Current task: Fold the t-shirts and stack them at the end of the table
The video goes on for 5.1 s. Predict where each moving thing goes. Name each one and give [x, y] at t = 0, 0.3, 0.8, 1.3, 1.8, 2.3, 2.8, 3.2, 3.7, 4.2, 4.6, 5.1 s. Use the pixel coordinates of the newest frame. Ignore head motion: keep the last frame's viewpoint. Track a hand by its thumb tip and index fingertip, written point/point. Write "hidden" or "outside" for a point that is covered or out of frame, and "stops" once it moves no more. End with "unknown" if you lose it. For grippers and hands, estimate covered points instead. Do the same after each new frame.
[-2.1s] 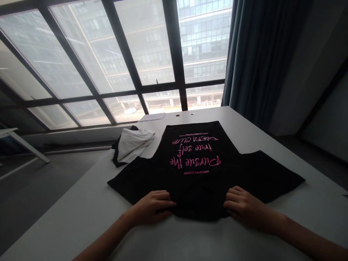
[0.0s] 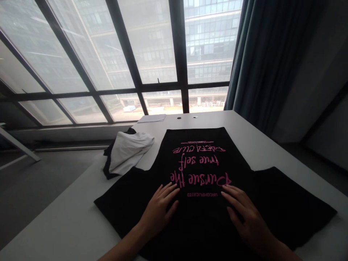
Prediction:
left hand: [176, 201]/[181, 189] [175, 198]/[180, 189] [174, 200]/[179, 185] [175, 202]/[180, 185] [174, 199]/[180, 183] [181, 194]/[187, 184] [171, 163]/[173, 155] [178, 141]/[176, 137] [174, 137]/[171, 134] [176, 133]/[173, 130] [180, 142]/[178, 137] [165, 176]/[162, 166]
right hand: [231, 209]/[221, 194] [232, 208]/[223, 195] [237, 202]/[229, 187] [238, 204]/[230, 191] [240, 196]/[231, 186] [228, 186]/[220, 178] [223, 181]/[218, 169] [210, 141]/[212, 136] [214, 135]/[216, 132] [213, 135]/[215, 131] [210, 144]/[210, 138] [226, 171]/[224, 161]

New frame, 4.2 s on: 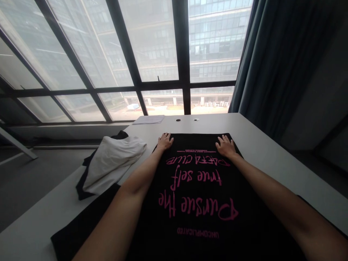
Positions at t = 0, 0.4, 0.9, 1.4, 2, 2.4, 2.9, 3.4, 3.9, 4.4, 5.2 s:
left hand: [173, 139]/[170, 135] [176, 151]/[174, 144] [153, 197]/[152, 182] [152, 199]/[151, 181] [156, 207]/[158, 187] [138, 191]/[144, 181] [131, 189]/[134, 181] [156, 210]/[157, 188] [157, 210]/[157, 189] [152, 201]/[151, 185] [115, 190]/[112, 188]
right hand: [216, 143]/[218, 138] [212, 156]/[212, 148] [232, 197]/[229, 180] [235, 208]/[231, 190] [236, 209]/[232, 191] [234, 214]/[229, 195] stops

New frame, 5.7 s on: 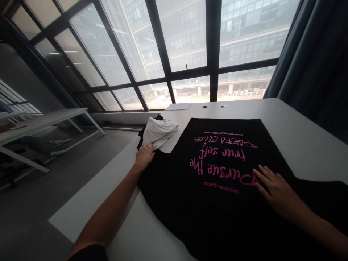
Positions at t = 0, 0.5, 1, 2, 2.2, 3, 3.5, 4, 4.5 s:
left hand: [155, 151]/[153, 146] [185, 164]/[185, 151] [191, 173]/[195, 157] [194, 173]/[198, 158] [193, 175]/[197, 161] [193, 172]/[197, 159] [191, 167]/[194, 157] [189, 164]/[193, 155] [192, 170]/[196, 159]

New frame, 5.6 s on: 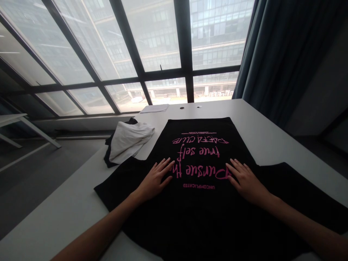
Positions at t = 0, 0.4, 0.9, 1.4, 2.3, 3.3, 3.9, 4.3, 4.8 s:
left hand: [171, 177]/[175, 162] [175, 187]/[182, 172] [176, 189]/[182, 172] [175, 189]/[182, 173] [183, 214]/[195, 193] [152, 178]/[150, 165] [213, 201]/[221, 179] [218, 212]/[230, 194] [219, 212]/[230, 194]
right hand: [228, 176]/[225, 164] [225, 180]/[220, 166] [226, 179]/[221, 166] [241, 163]/[244, 154] [221, 234]/[203, 201] [246, 188]/[246, 169] [246, 188]/[241, 172] [276, 164]/[261, 164] [270, 169]/[253, 171]

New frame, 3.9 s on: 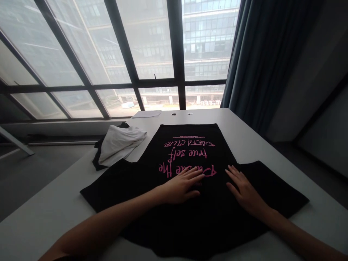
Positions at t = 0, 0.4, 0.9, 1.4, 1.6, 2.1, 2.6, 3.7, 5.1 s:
left hand: [199, 196]/[206, 176] [204, 206]/[214, 188] [205, 205]/[214, 189] [204, 207]/[214, 190] [205, 207]/[215, 190] [204, 207]/[215, 189] [206, 209]/[214, 190] [205, 207]/[213, 187] [140, 175]/[139, 164]
right hand: [227, 183]/[224, 170] [251, 162]/[240, 163] [246, 165]/[233, 168] [246, 208]/[239, 224] [244, 198]/[232, 204] [241, 168]/[226, 172] [226, 149]/[218, 154] [227, 118]/[221, 119] [188, 189]/[181, 177]

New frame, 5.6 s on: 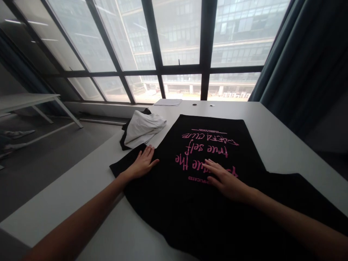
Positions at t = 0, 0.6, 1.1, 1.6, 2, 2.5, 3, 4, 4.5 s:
left hand: [159, 160]/[156, 148] [238, 200]/[249, 187] unknown
right hand: [209, 178]/[202, 164] [297, 180]/[294, 173] [320, 200]/[320, 200] [316, 187]/[292, 172] [263, 160]/[256, 156] [263, 166]/[258, 161] [261, 167]/[258, 163] [261, 165]/[255, 155] [274, 155]/[253, 152]

